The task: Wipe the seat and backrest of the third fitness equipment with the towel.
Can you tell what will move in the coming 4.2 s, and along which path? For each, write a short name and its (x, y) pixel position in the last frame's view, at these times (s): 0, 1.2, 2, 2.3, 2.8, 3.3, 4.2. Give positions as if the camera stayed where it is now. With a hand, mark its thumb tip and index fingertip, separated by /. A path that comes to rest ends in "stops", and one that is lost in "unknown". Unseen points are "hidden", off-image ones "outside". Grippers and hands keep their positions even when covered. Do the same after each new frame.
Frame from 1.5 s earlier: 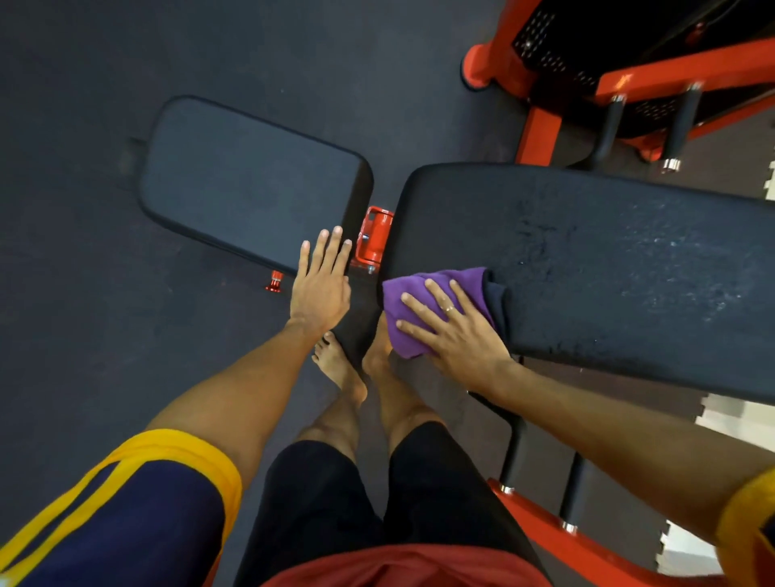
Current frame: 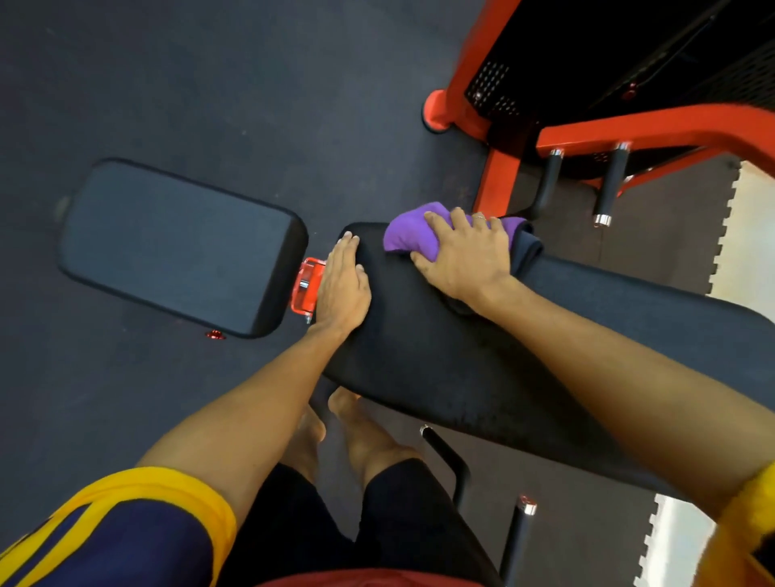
purple and dark gray towel: (458, 248) (478, 281) (444, 355) (457, 380) (488, 407) (517, 422) (578, 372)
left hand: (354, 269)/(350, 239) (375, 256)/(365, 224) (368, 314)/(359, 281) (365, 315)/(357, 282) (365, 318)/(357, 286) (369, 328)/(356, 297) (398, 355)/(387, 321)
right hand: (418, 255)/(436, 213) (449, 319)/(441, 276) (391, 388)/(395, 338) (420, 403)/(419, 340) (471, 435)/(426, 396) (510, 451)/(458, 425) (530, 395)/(527, 340)

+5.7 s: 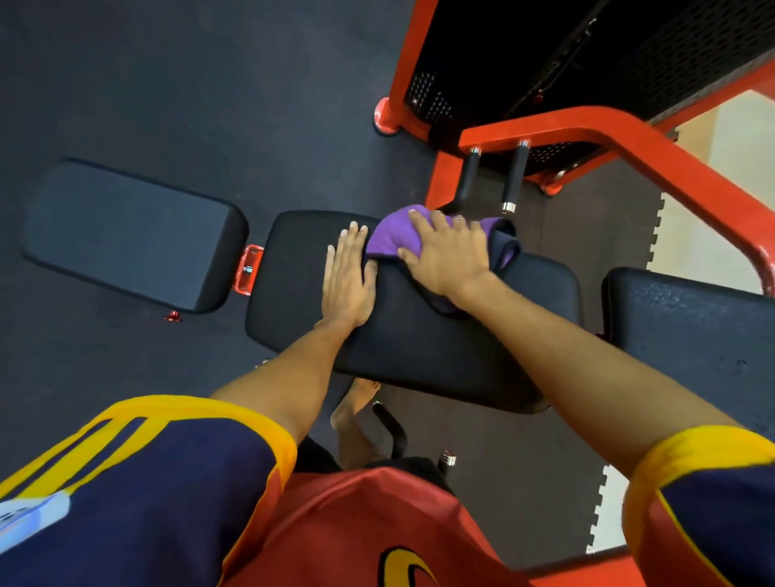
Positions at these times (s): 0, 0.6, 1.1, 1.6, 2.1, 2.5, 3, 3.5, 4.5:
purple and dark gray towel: (441, 246) (426, 239) (446, 244) (461, 310) (487, 372) (480, 376) (507, 381) (533, 351) (541, 290)
left hand: (365, 263)/(357, 227) (363, 261)/(353, 230) (362, 262)/(356, 229) (369, 268)/(359, 236) (399, 314)/(403, 278) (402, 315)/(404, 278) (428, 300)/(434, 258) (448, 290)/(448, 249) (466, 269)/(475, 233)
right hand: (405, 250)/(419, 213) (393, 249)/(408, 214) (412, 268)/(420, 222) (421, 345)/(422, 293) (449, 416)/(446, 358) (457, 400)/(422, 362) (486, 405)/(488, 353) (512, 371)/(539, 328) (509, 275)/(558, 251)

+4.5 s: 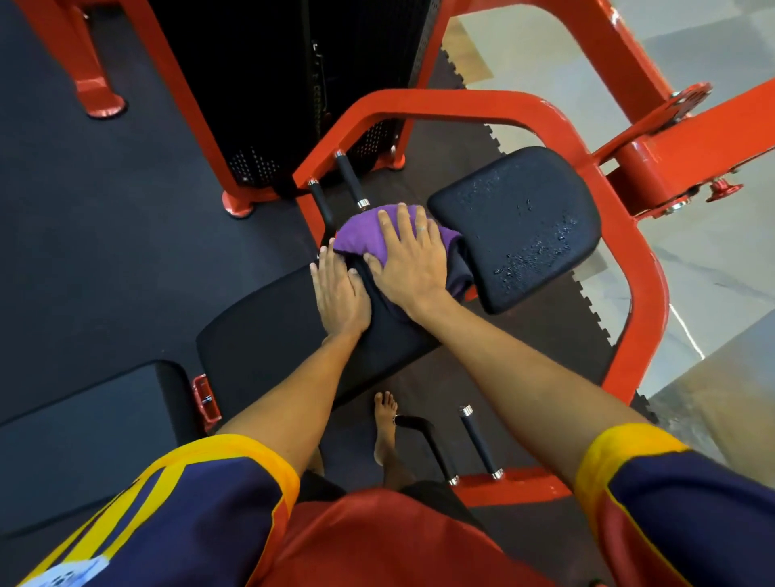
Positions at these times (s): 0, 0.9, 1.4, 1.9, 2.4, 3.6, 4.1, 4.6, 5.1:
purple and dark gray towel: (400, 248) (380, 234) (393, 245) (463, 249) (468, 208) (483, 189) (514, 174) (530, 179) (553, 209)
left hand: (346, 272)/(333, 244) (346, 272)/(333, 243) (347, 271)/(335, 245) (364, 258)/(355, 232) (398, 239)/(388, 218) (419, 229)/(414, 218) (419, 230)/(417, 219) (419, 230)/(420, 221) (444, 209)/(445, 179)
right hand: (371, 255)/(390, 216) (353, 224)/(384, 220) (377, 257)/(389, 221) (454, 269)/(460, 231) (419, 224)/(447, 171) (430, 192)/(469, 175) (460, 166)/(497, 157) (498, 147)/(540, 134) (532, 201)/(580, 162)

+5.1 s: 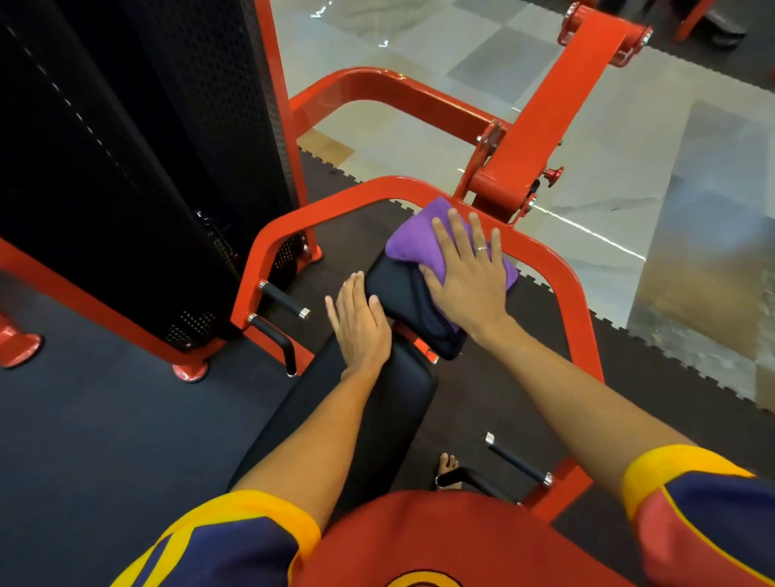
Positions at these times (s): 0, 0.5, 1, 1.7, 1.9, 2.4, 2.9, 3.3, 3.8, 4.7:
purple and dark gray towel: (446, 261) (451, 282) (463, 311) (460, 328) (467, 297) (442, 247) (429, 247) (417, 249) (371, 301) outside
left hand: (368, 300)/(356, 276) (381, 280)/(370, 259) (388, 272)/(379, 250) (390, 270)/(379, 251) (390, 272)/(381, 252) (390, 270)/(378, 252) (388, 267)/(372, 253) (348, 325)/(346, 320) (336, 338)/(335, 335) outside
right hand: (427, 264)/(443, 221) (446, 278)/(490, 249) (448, 312)/(500, 292) (449, 324)/(490, 306) (468, 279)/(508, 269) (414, 217)/(433, 207) (396, 226)/(410, 211) (381, 242)/(398, 225) (340, 329)/(342, 304) outside

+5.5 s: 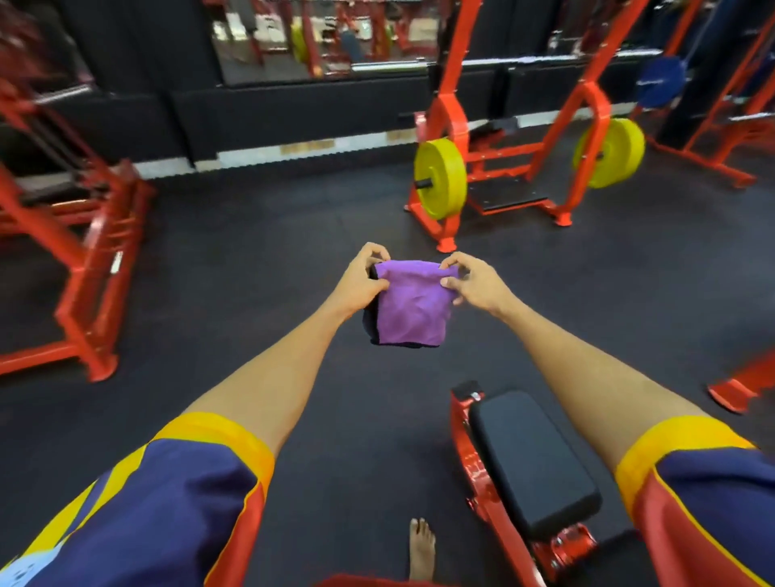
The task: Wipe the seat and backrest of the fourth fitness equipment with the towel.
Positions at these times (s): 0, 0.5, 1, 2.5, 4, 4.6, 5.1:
purple and dark gray towel: (412, 303) (314, 270) (205, 217) (177, 80) (266, 46) (305, 35) (337, 37)
left hand: (378, 290)/(386, 268) (289, 265)/(283, 256) (180, 219)/(173, 211) (164, 65)/(157, 59) (265, 35)/(263, 30) (304, 25)/(306, 21) (337, 27)/(340, 23)
right hand: (446, 283)/(443, 275) (326, 243)/(326, 238) (219, 196)/(218, 192) (189, 67)/(193, 65) (273, 36)/(276, 34) (311, 26)/(314, 24) (343, 28)/(345, 27)

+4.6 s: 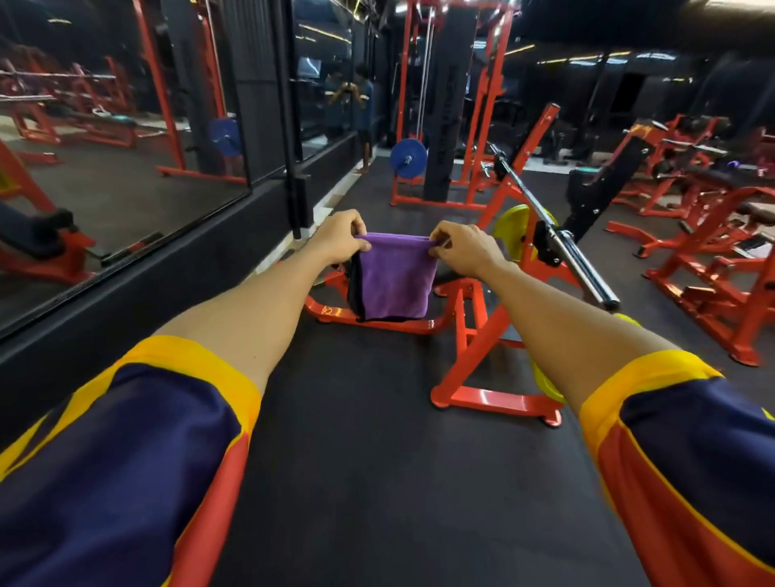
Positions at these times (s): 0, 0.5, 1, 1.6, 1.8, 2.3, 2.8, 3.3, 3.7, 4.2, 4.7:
purple and dark gray towel: (395, 277) (345, 234) (330, 216) (331, 217) (342, 226) (351, 234) (351, 241) (355, 251) stops
left hand: (367, 249)/(361, 237) (324, 212)/(326, 202) (315, 197)/(316, 195) (321, 204)/(323, 202) (331, 214)/(333, 211) (334, 233)/(334, 236) (340, 244)/(340, 248) (342, 244)/(345, 248) (341, 249)/(345, 251) stops
right hand: (433, 251)/(432, 243) (373, 214)/(374, 210) (349, 199)/(350, 197) (342, 221)/(351, 208) (349, 231)/(354, 226) (355, 232)/(359, 234) (353, 235)/(354, 235) (343, 257)/(347, 250) (347, 245)/(349, 245) (344, 251)/(344, 250) (359, 244)/(356, 251)

